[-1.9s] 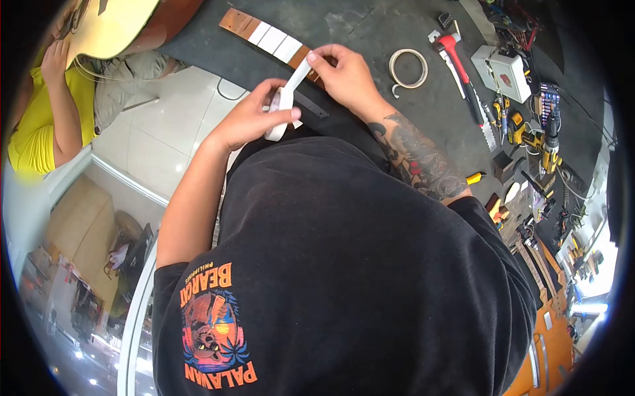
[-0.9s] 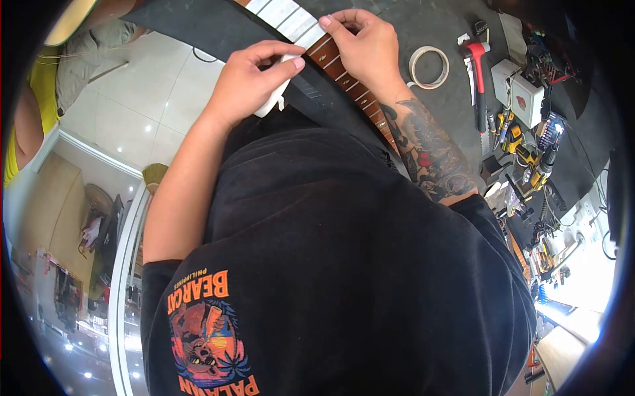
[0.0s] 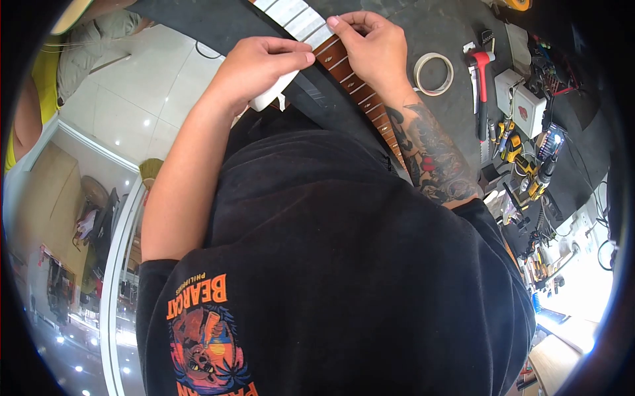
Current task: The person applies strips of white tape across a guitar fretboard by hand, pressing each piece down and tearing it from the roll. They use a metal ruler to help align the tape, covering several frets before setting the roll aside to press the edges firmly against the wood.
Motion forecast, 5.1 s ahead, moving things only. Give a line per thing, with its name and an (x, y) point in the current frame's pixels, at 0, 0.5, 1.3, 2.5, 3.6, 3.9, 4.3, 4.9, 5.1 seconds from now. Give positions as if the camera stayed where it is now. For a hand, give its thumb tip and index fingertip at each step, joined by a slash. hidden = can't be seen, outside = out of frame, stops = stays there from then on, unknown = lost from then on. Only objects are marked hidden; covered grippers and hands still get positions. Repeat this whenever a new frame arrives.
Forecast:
white tape roll: (272, 91) (269, 89) (268, 87) (269, 82) (271, 78) (272, 77) (279, 85) stops
left hand: (311, 58)/(306, 53) (310, 55)/(306, 51) (311, 53)/(306, 52) (308, 47)/(303, 54) (302, 43)/(303, 50) (301, 42)/(304, 50) (311, 61)/(305, 54) (301, 59)/(299, 54) (304, 57)/(302, 55)
right hand: (331, 21)/(338, 23) (331, 20)/(339, 23) (332, 20)/(339, 23) (330, 20)/(338, 23) (329, 29)/(329, 28) (329, 32)/(327, 28) (326, 35)/(327, 29) (311, 47)/(327, 28) (322, 31)/(328, 27)

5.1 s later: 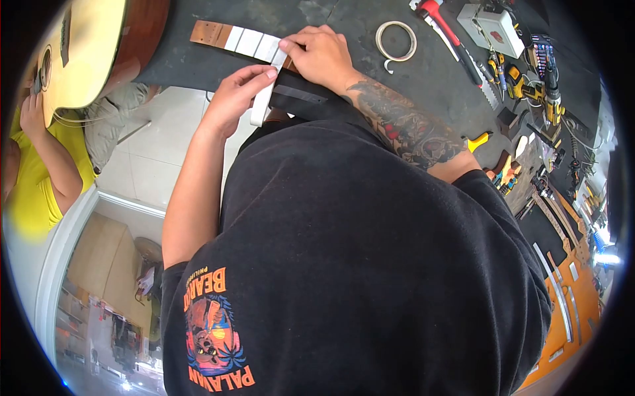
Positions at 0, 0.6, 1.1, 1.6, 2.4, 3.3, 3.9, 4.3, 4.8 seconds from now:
white tape roll: (262, 100) (264, 98) (264, 100) (263, 100) (259, 102) (259, 106) (255, 113) (229, 129) (221, 135)
small metal ruler: (300, 95) (300, 95) (300, 95) (293, 92) (294, 93) (284, 78) (283, 83) (289, 101) (289, 101)
left hand: (272, 71)/(275, 72) (274, 77)/(276, 70) (272, 88)/(275, 70) (266, 95)/(272, 72) (267, 83)/(276, 77) (266, 90)/(272, 78) (262, 98)/(267, 85) (225, 118)/(238, 102) (218, 123)/(231, 107)
right hand: (281, 48)/(287, 43) (280, 50)/(287, 44) (289, 30)/(297, 31) (303, 103)/(308, 94) (302, 104)/(309, 98) (295, 88)/(297, 83) (297, 90)/(298, 87) (297, 86)/(302, 71) (271, 68)/(283, 36)

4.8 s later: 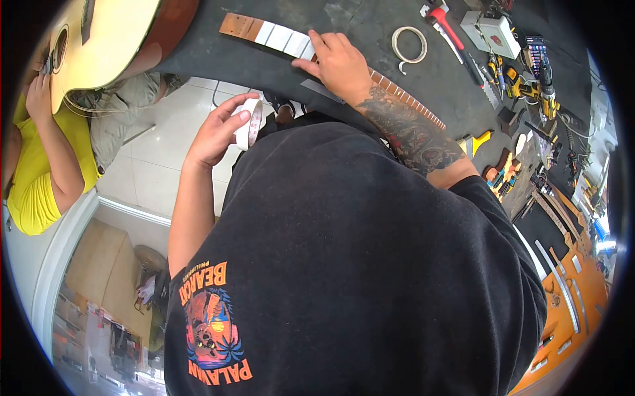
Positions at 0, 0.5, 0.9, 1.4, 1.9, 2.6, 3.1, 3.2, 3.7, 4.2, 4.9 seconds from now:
white tape roll: (249, 124) (240, 122) (248, 126) (296, 116) (311, 113) (302, 100) (295, 110) stops
left hand: (249, 111)/(259, 98) (238, 111)/(250, 95) (251, 140)/(257, 88) (314, 152)/(279, 64) (326, 142)/(297, 75) (322, 92)/(308, 64) (306, 80)/(310, 77) (305, 77)/(309, 75) (301, 76)/(308, 73) (305, 74)/(309, 72) (306, 74)/(308, 71)
right hand: (299, 63)/(311, 33) (300, 60)/(313, 35) (299, 62)/(313, 30) (306, 89)/(304, 86) (319, 84)/(319, 83) (318, 35)/(321, 35) stops

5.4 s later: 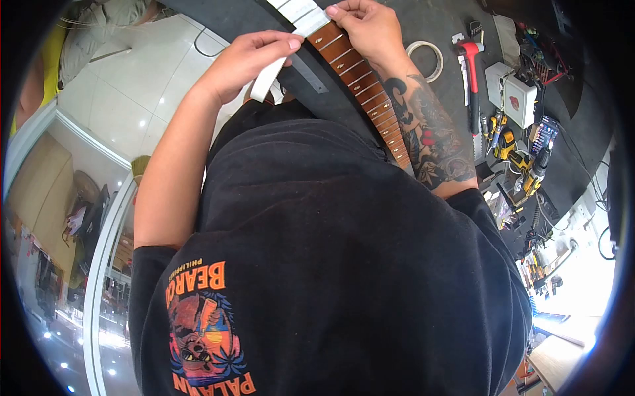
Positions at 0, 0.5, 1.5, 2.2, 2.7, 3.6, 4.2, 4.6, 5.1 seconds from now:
white tape roll: (266, 79) (266, 79) (267, 77) (269, 68) (269, 64) (267, 61) (264, 68) stops
left hand: (295, 43)/(300, 43) (296, 43)/(300, 43) (297, 42)/(298, 42) (299, 37)/(299, 44) (302, 32)/(303, 43) (303, 30)/(304, 46) (293, 41)/(304, 47) (287, 49)/(299, 48) (284, 55)/(297, 48)

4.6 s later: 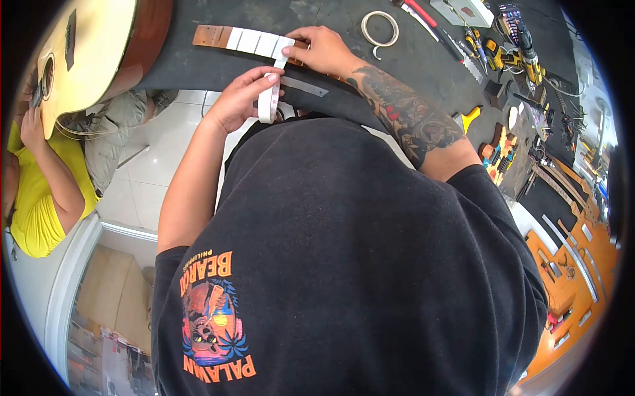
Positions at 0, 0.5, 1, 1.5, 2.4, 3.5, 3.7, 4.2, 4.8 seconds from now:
white tape roll: (269, 98) (271, 98) (272, 101) (276, 99) (274, 99) (243, 121) (239, 124) (228, 123) (264, 113)
small metal ruler: (304, 86) (304, 86) (297, 84) (299, 90) (287, 71) (306, 89) stops
left hand: (274, 75)/(283, 72) (275, 80)/(282, 72) (276, 87)/(279, 72) (276, 102)/(278, 72) (273, 101)/(277, 74) (239, 128)/(246, 95) (235, 135)/(242, 100) (222, 135)/(232, 95) (266, 139)/(250, 61)
right hand: (284, 45)/(289, 38) (299, 25)/(297, 31) (303, 92)/(309, 82) (310, 96)/(317, 93) (300, 78)/(301, 74) (282, 52)/(289, 32) (275, 60)/(283, 34) (275, 61)/(282, 33) (286, 75)/(289, 52)

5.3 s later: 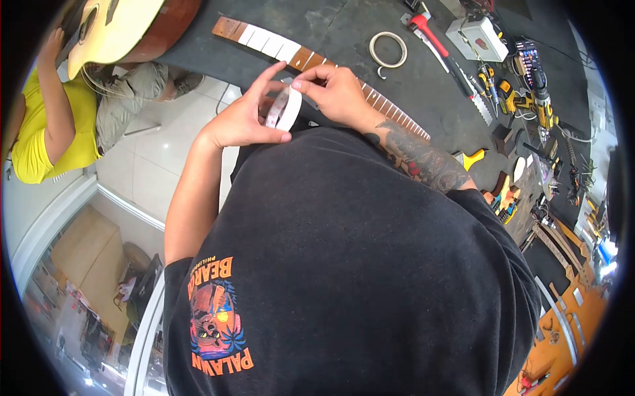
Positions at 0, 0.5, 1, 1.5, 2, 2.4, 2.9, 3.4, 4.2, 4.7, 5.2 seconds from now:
white tape roll: (284, 110) (289, 116) (279, 112) (277, 106) (276, 105) (274, 105) (273, 104) (273, 104) (274, 103) (274, 101) (274, 98)
left hand: (288, 140)/(287, 65) (300, 111)/(288, 99) (284, 91)/(288, 69) (282, 80)/(293, 73) (281, 77)/(290, 73) (280, 75)/(289, 74) (278, 74)/(288, 73) (278, 73)/(288, 73) (278, 71)/(289, 72) stops
right hand: (295, 86)/(298, 84) (313, 49)/(319, 50) (304, 44)/(311, 45) (304, 43)/(312, 43) (305, 43)/(311, 45) (304, 44)/(311, 46) (304, 43)/(310, 46) (303, 43)/(310, 46) (305, 43)/(310, 46) (306, 43)/(314, 42) (300, 51)/(302, 48)

